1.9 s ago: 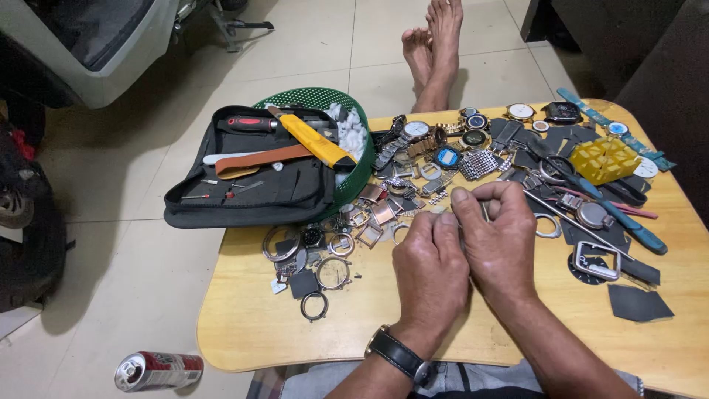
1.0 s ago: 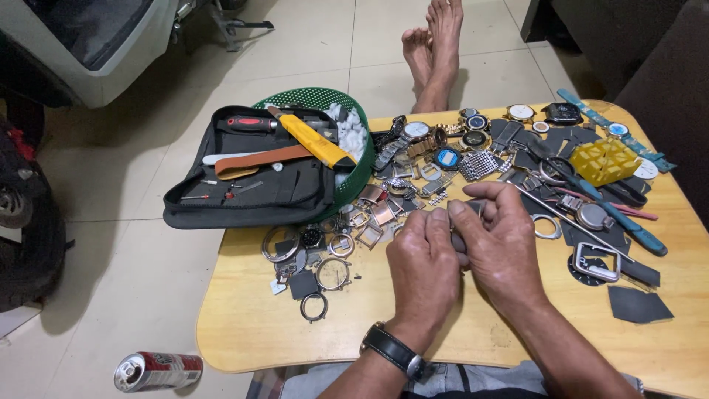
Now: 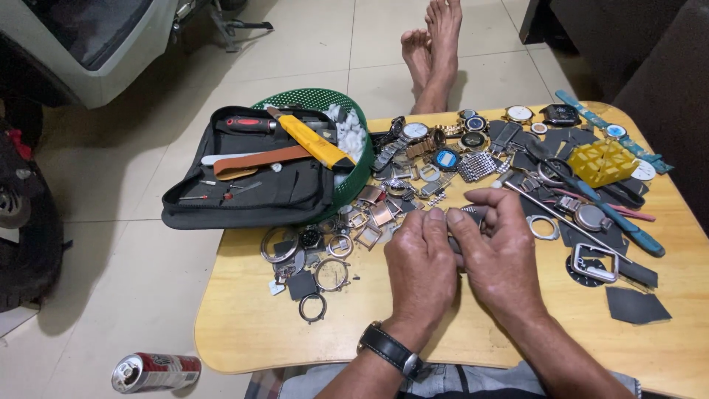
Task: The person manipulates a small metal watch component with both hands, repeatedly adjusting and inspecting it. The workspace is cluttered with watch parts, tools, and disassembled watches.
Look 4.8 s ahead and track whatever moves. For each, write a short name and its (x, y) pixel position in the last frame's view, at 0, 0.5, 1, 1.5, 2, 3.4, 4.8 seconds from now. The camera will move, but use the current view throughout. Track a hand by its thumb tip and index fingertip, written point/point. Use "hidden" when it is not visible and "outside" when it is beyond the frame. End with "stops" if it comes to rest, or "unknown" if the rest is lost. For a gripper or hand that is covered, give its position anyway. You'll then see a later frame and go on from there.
silver metal link watch band: (470, 211) (454, 227) (453, 240) (450, 230) (454, 228) (450, 230) (446, 229)
right hand: (454, 218)/(468, 198) (461, 212)/(462, 203) (460, 224)/(447, 207) (454, 218)/(459, 193) (457, 208)/(456, 203) (450, 211)/(457, 189) (449, 222)/(438, 209)

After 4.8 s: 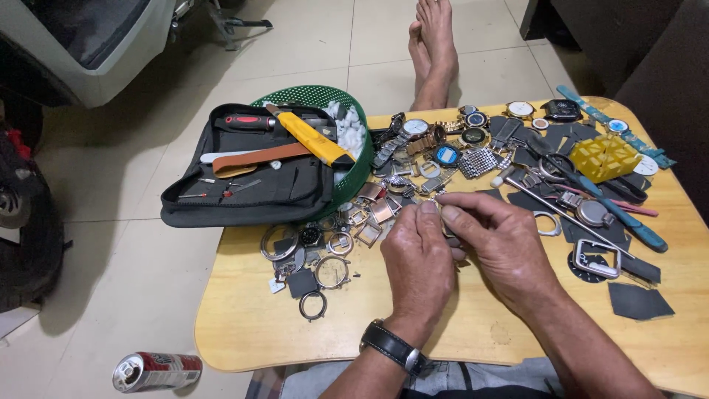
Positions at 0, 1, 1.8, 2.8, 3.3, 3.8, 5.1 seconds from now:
silver metal link watch band: (445, 224) (449, 221) (453, 220) (448, 222) (459, 206) (457, 222) (453, 226)
small dark sandpaper piece: (452, 235) (455, 234) (464, 217) (457, 225) (454, 234) (462, 237) (456, 240)
right hand: (449, 216)/(438, 203) (455, 207)/(455, 192) (455, 202)/(462, 185) (450, 204)/(455, 184) (452, 206)/(460, 187) (458, 198)/(466, 185) (461, 196)/(469, 191)

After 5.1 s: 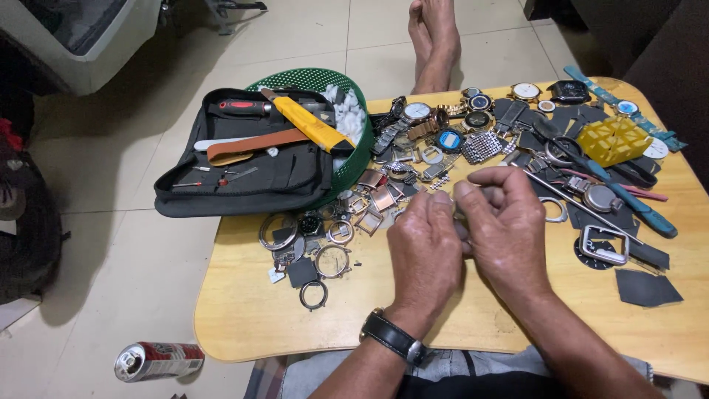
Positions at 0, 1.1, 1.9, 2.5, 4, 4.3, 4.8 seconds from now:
silver metal link watch band: (458, 212) (453, 205) (450, 211) (463, 192) (457, 205) stops
right hand: (466, 181)/(475, 175) (464, 176)/(480, 175) (456, 197)/(459, 185) (449, 194)/(461, 172) (461, 179)/(474, 168) (459, 181)/(471, 168) (457, 180)/(470, 164)

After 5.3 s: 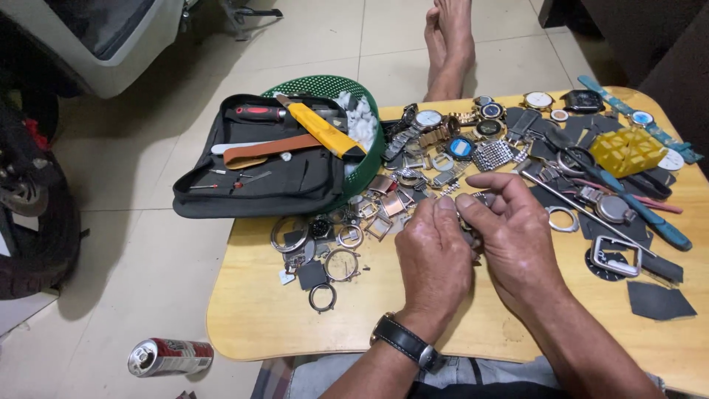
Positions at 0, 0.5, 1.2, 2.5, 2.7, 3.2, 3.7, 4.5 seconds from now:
silver metal link watch band: (465, 216) (461, 216) (461, 220) (467, 216) (467, 219) (478, 199) (466, 221) (464, 215)
small dark sandpaper piece: (471, 233) (468, 233) (465, 230) (472, 228) (470, 233) (481, 210) (467, 232) (468, 229)
left hand: (447, 203)/(457, 229) (436, 198)/(460, 213) (433, 202)/(458, 218) (441, 201)/(463, 218) (440, 197)/(461, 216) (439, 198)/(459, 220) (441, 199)/(460, 221) (446, 203)/(462, 226)
right hand: (464, 204)/(469, 182) (460, 195)/(475, 191) (462, 189)/(467, 187) (468, 189)/(493, 177) (466, 195)/(488, 174) (463, 201)/(484, 177) (469, 198)/(486, 178) (471, 192)/(487, 176)

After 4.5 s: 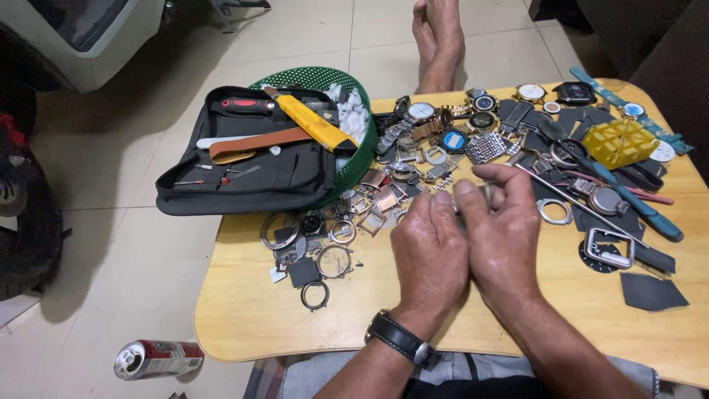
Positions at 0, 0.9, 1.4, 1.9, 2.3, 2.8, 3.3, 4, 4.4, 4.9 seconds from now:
silver metal link watch band: (458, 208) (467, 213) (462, 219) (465, 229) (479, 199) (483, 198) (466, 227) (465, 219) (479, 204) (455, 208)
right hand: (464, 184)/(480, 168) (471, 180)/(486, 171) (464, 189)/(480, 173) (465, 189)/(481, 185) (463, 192)/(478, 182) (464, 196)/(480, 183) (467, 190)/(479, 183) (469, 185)/(482, 175) (464, 196)/(480, 179) (476, 192)/(487, 178)

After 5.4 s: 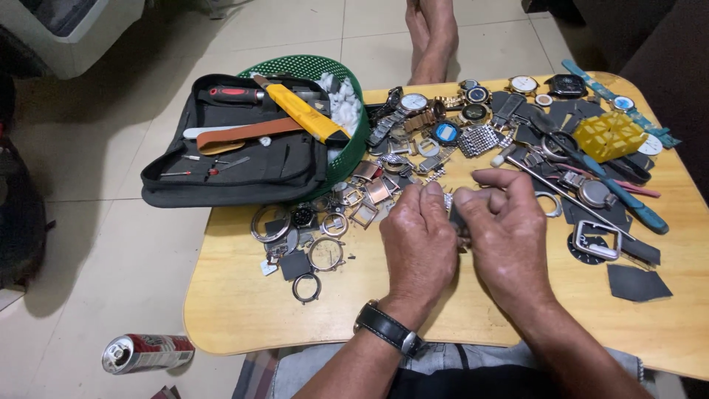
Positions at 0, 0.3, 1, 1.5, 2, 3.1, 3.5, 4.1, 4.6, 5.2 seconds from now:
silver metal link watch band: (449, 203) (465, 201) (457, 208) (465, 205) (455, 209) (458, 208) (462, 204) (473, 189) (460, 208) (459, 207)
small dark sandpaper piece: (456, 215) (455, 217) (462, 208) (458, 221) (462, 211) (462, 207) (466, 218) (461, 220) (482, 189) (480, 189)
left hand: (430, 185)/(444, 210) (429, 184)/(447, 209) (432, 188)/(451, 216) (434, 188)/(445, 216) (433, 189)/(446, 217) (433, 190)/(454, 210) (449, 197)/(462, 221) (439, 195)/(450, 219) (445, 199)/(456, 226) (445, 199)/(458, 222)

